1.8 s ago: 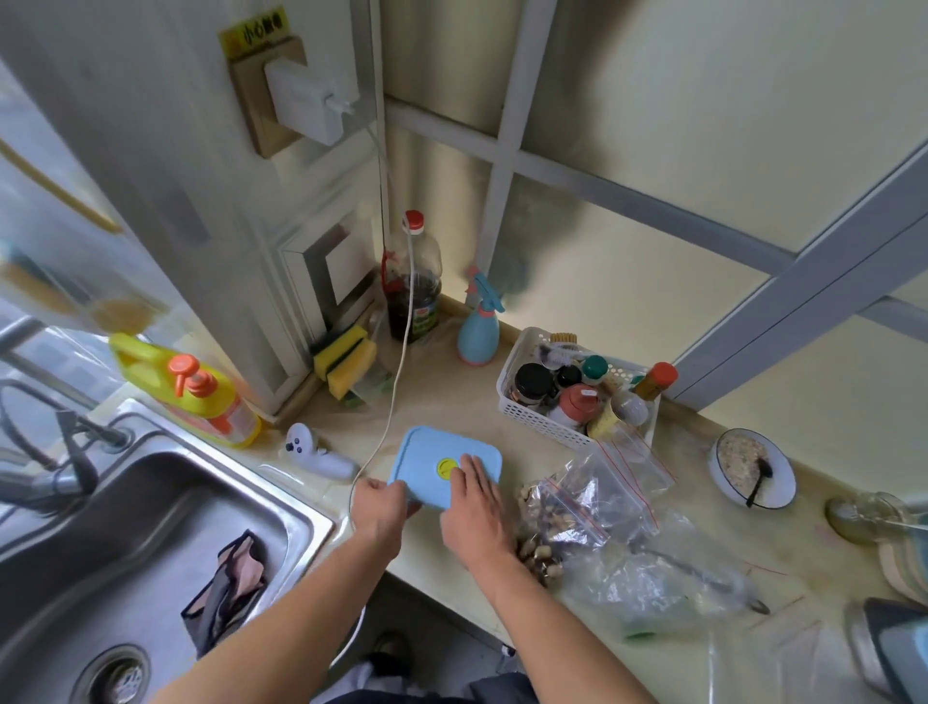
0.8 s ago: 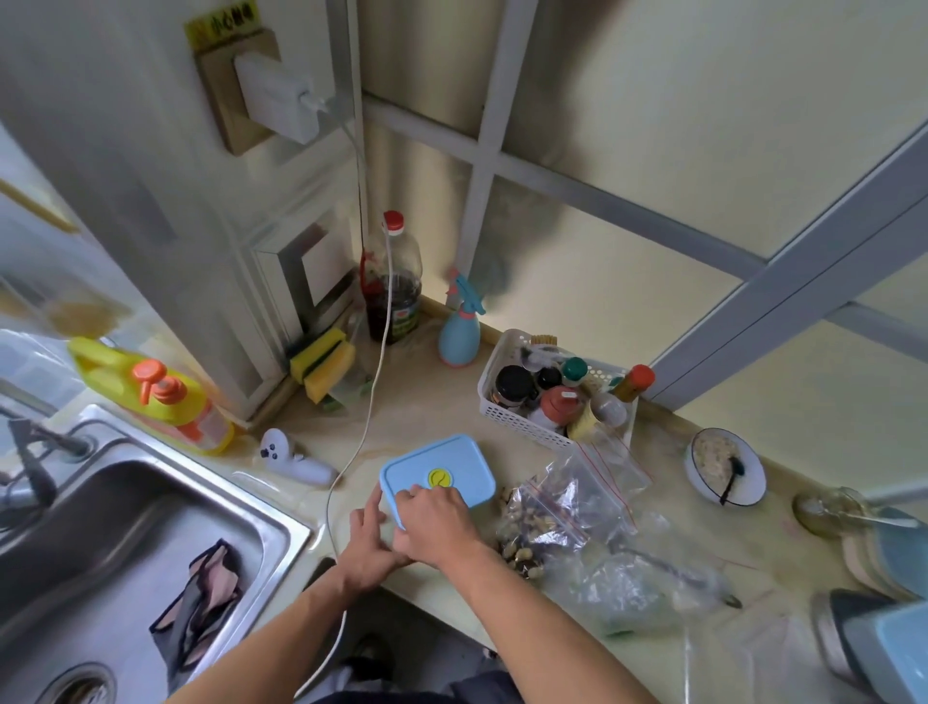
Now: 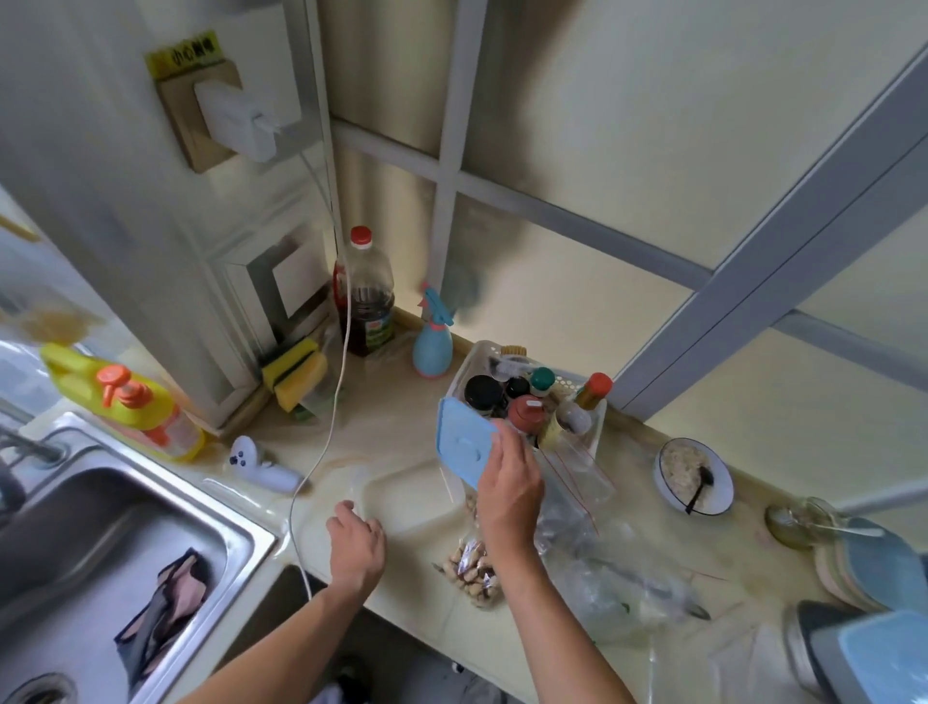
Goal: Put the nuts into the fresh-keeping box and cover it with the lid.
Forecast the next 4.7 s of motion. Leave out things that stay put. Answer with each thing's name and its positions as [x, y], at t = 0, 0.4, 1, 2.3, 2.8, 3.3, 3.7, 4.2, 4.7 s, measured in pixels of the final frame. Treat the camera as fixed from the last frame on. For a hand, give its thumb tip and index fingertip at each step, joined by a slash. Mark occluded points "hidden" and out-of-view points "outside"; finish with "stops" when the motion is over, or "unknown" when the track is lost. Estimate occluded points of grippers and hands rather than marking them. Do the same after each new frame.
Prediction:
blue lid with yellow valve: [468, 443] [568, 555] [477, 540] [477, 540] [477, 540] [477, 540] [433, 507] [418, 436] [392, 480]
small clear bag of nuts: [471, 570] [471, 570] [478, 539] [402, 486] [420, 477] [406, 487] hidden hidden hidden
left hand: [367, 528]/[350, 513] [454, 550]/[461, 536] [481, 560]/[471, 518] [381, 449]/[397, 462] [416, 494]/[388, 484] [396, 502]/[385, 477] [397, 473]/[396, 487] [374, 456]/[387, 467] [371, 477]/[345, 465]
right hand: [504, 436]/[496, 422] [592, 463]/[566, 477] [489, 539]/[497, 538] [403, 513]/[412, 504] [428, 496]/[432, 500] [411, 502]/[423, 503] [436, 420]/[438, 443] [357, 450]/[365, 462] [420, 474]/[446, 470]

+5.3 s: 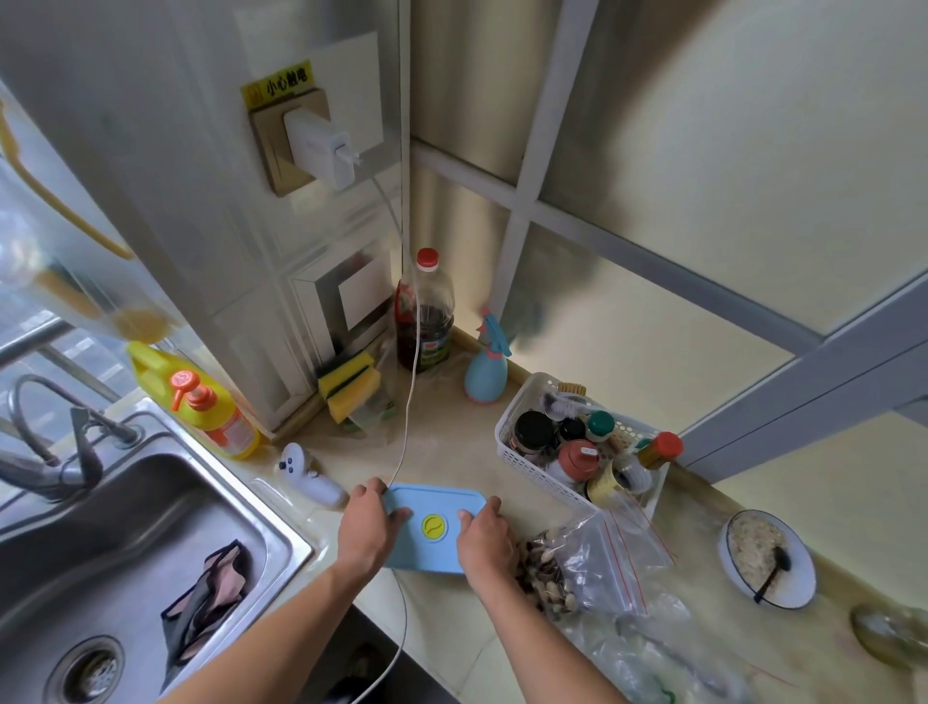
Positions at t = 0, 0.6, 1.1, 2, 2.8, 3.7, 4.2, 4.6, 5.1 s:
blue lid with yellow valve: [432, 528] [438, 525] [435, 523] [462, 489] stops
clear plastic box: [432, 563] hidden hidden [457, 509] stops
plain blue lid: hidden hidden hidden outside outside outside outside [757, 690] [673, 656]
clear plastic box: hidden hidden hidden hidden outside outside outside [712, 686] [641, 656]
left hand: [407, 507]/[385, 493] [437, 591]/[433, 484] [445, 582]/[428, 497] [428, 543]/[438, 471] outside outside outside [685, 642]/[689, 641] [610, 590]/[616, 595]
right hand: [467, 509]/[488, 511] [456, 513]/[479, 483] [446, 523]/[470, 489] [461, 584]/[471, 531] outside outside outside outside [720, 647]/[726, 663]

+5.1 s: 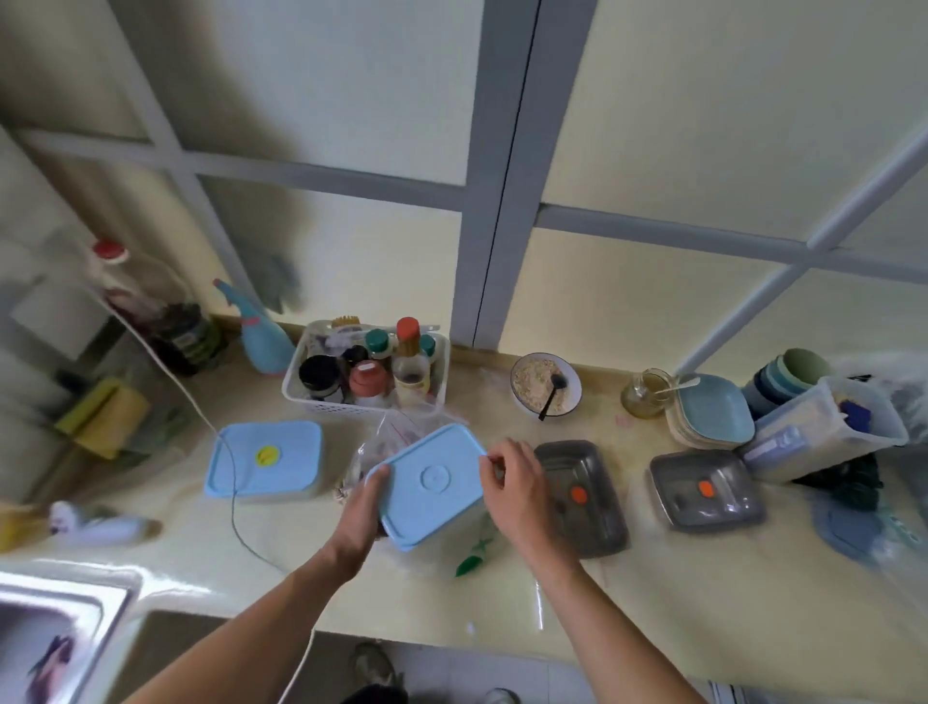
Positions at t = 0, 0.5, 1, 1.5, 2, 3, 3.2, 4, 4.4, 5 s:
plain blue lid: [432, 482] [335, 492] [259, 573] [271, 545] [290, 540] [371, 467] [444, 448] [469, 503] stops
clear plastic box: [432, 501] [257, 514] [193, 587] [194, 573] [202, 584] [248, 558] [260, 539] [169, 544] [139, 552] [187, 525]
clear bag of nuts and spices: [372, 502] [372, 502] [372, 502] hidden hidden hidden hidden [334, 523] [335, 516] [275, 486]
left hand: [388, 464]/[408, 467] [292, 474]/[322, 480] [223, 539]/[230, 553] [222, 515]/[243, 531] [225, 511]/[272, 521] [242, 499]/[277, 513] [237, 502]/[282, 515] [175, 520]/[208, 523] [156, 528]/[188, 529] [242, 474]/[272, 482]
right hand: [486, 460]/[494, 469] [376, 461]/[380, 449] [306, 564]/[295, 546] [344, 500]/[340, 514] [336, 506]/[341, 496] [405, 440]/[416, 449] [469, 438]/[481, 449] [337, 529]/[338, 524] [321, 562]/[324, 544] [284, 477]/[291, 482]

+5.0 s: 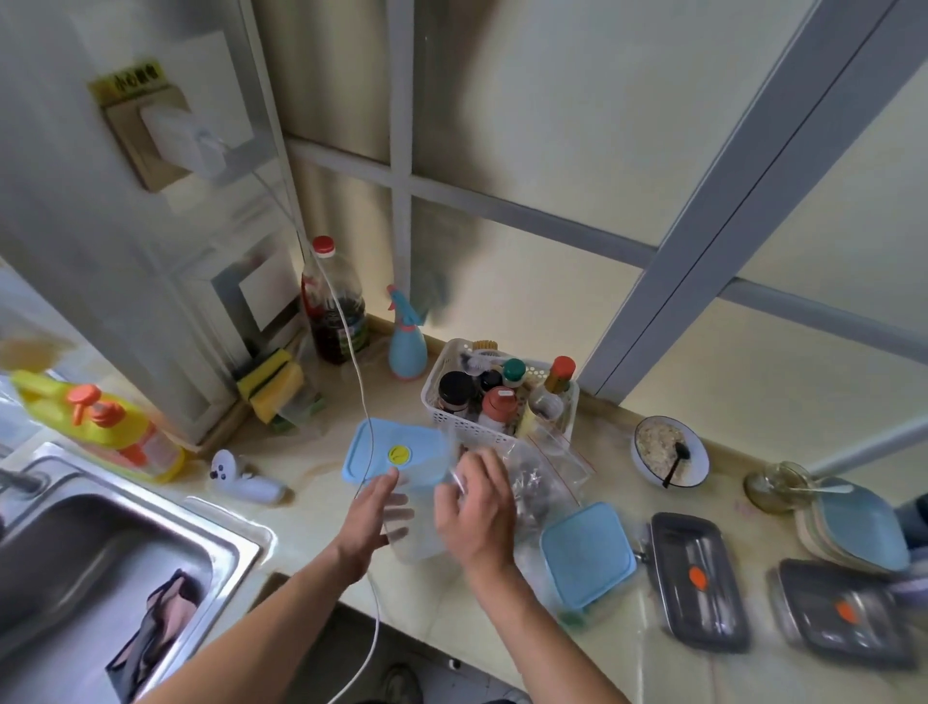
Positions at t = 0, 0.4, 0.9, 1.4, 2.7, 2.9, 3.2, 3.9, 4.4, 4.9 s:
plain blue lid: [587, 554] [587, 554] [587, 554] [587, 554] [542, 468] [482, 516] [460, 564] [452, 591] stops
clear plastic box: [428, 511] [463, 527] [452, 563] [450, 584] [472, 625] stops
clear bag of nuts and spices: [461, 491] [466, 519] [464, 556] [457, 591] [495, 617] [495, 617] [495, 617] hidden hidden hidden
left hand: [396, 468]/[412, 481] [433, 481]/[449, 495] [436, 567]/[424, 527] [412, 560]/[417, 539] [431, 492]/[440, 498] [416, 479]/[433, 499] [421, 519]/[419, 529] [409, 550]/[417, 539] [416, 541]/[417, 536] [418, 534]/[421, 534]
right hand: [453, 483]/[461, 489] [452, 516]/[470, 498] [459, 561]/[486, 534] [454, 601]/[441, 569] [554, 490]/[555, 484] [548, 503]/[544, 493] [518, 544]/[516, 547] [498, 572]/[503, 574] [515, 555]/[507, 565] [492, 569]/[500, 567]

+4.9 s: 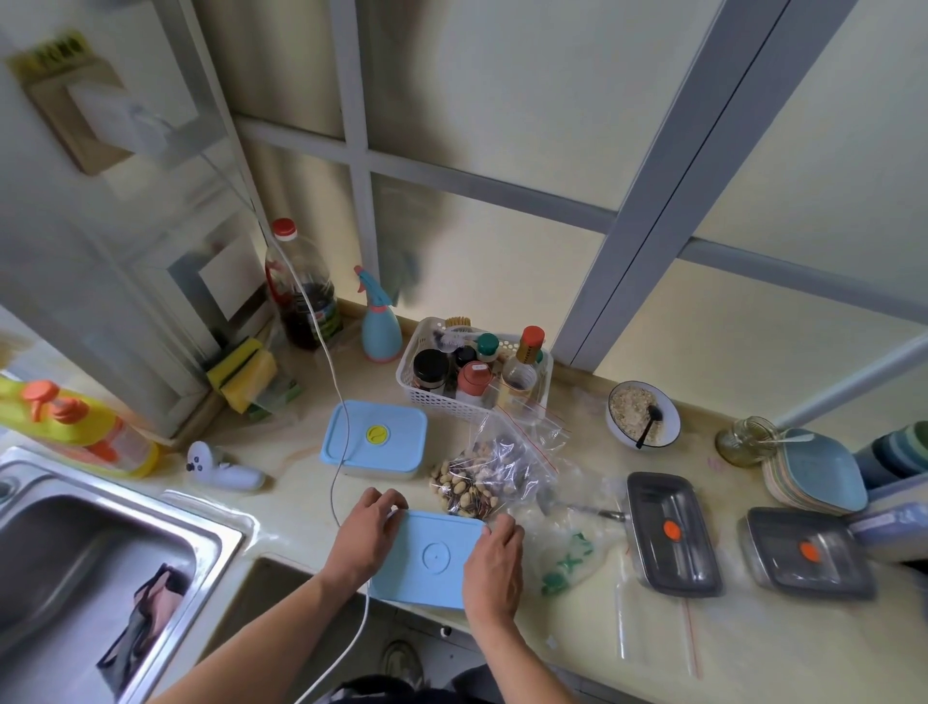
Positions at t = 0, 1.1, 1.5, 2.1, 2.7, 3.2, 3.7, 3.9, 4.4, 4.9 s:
plain blue lid: [432, 559] [440, 561] [427, 505] [381, 406] [372, 409] stops
clear plastic box: [432, 581] [441, 577] [426, 523] [381, 434] [376, 444] stops
gray lid with orange valve: [671, 531] [671, 531] [671, 531] [671, 531] [671, 531] [686, 488] [602, 481] [554, 477] [469, 511] [430, 521]
stainless steel box: [670, 541] [670, 541] [670, 541] [670, 541] [670, 541] [667, 491] [590, 499] [547, 506] [467, 524] [427, 533]
left hand: [399, 509]/[402, 509] [430, 632]/[423, 523] [411, 559]/[421, 460] [364, 444]/[384, 395] [460, 471]/[482, 450] [555, 506]/[571, 503] [541, 451]/[578, 488] [508, 471]/[521, 485] [415, 484]/[436, 489] [382, 487]/[406, 478]
right hand: [474, 538]/[481, 534] [483, 535]/[490, 521] [468, 480]/[477, 482] [421, 420]/[424, 408] [605, 497]/[629, 489] [679, 524]/[684, 507] [635, 498]/[615, 477] [574, 510]/[557, 497] [421, 569]/[427, 534] [431, 593]/[417, 538]

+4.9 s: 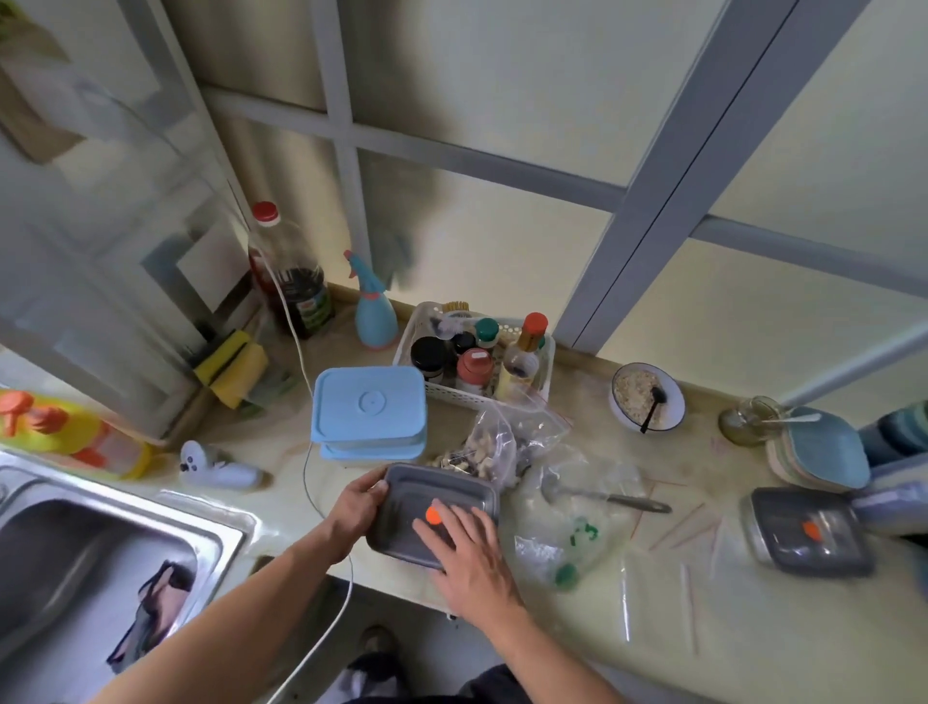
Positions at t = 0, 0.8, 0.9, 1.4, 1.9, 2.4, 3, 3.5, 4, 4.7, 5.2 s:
gray lid with orange valve: [434, 515] [420, 526] [415, 527] [410, 528] [395, 527] [377, 533] [376, 535] [375, 532] [356, 534] [562, 517] [578, 546]
stainless steel box: [431, 527] [422, 538] [418, 539] [413, 541] [394, 539] [373, 546] [372, 550] [372, 547] [375, 538] [389, 517] [398, 513]
left hand: [384, 483]/[407, 473] [355, 503]/[352, 520] [367, 504]/[366, 534] [392, 547]/[378, 563] [354, 539]/[348, 544] [320, 562]/[335, 541] [326, 571]/[327, 540] [350, 614]/[326, 557] [329, 573]/[315, 561] [350, 517]/[324, 513] [377, 524]/[352, 495]
right hand: [437, 588]/[421, 533] [432, 621]/[432, 552] [419, 603]/[419, 553] [443, 558]/[451, 516] [435, 607]/[425, 601] [390, 634]/[375, 618] [386, 603]/[375, 580] [387, 619]/[380, 591] [349, 571]/[354, 560] [630, 528]/[612, 525] [595, 495]/[597, 480]

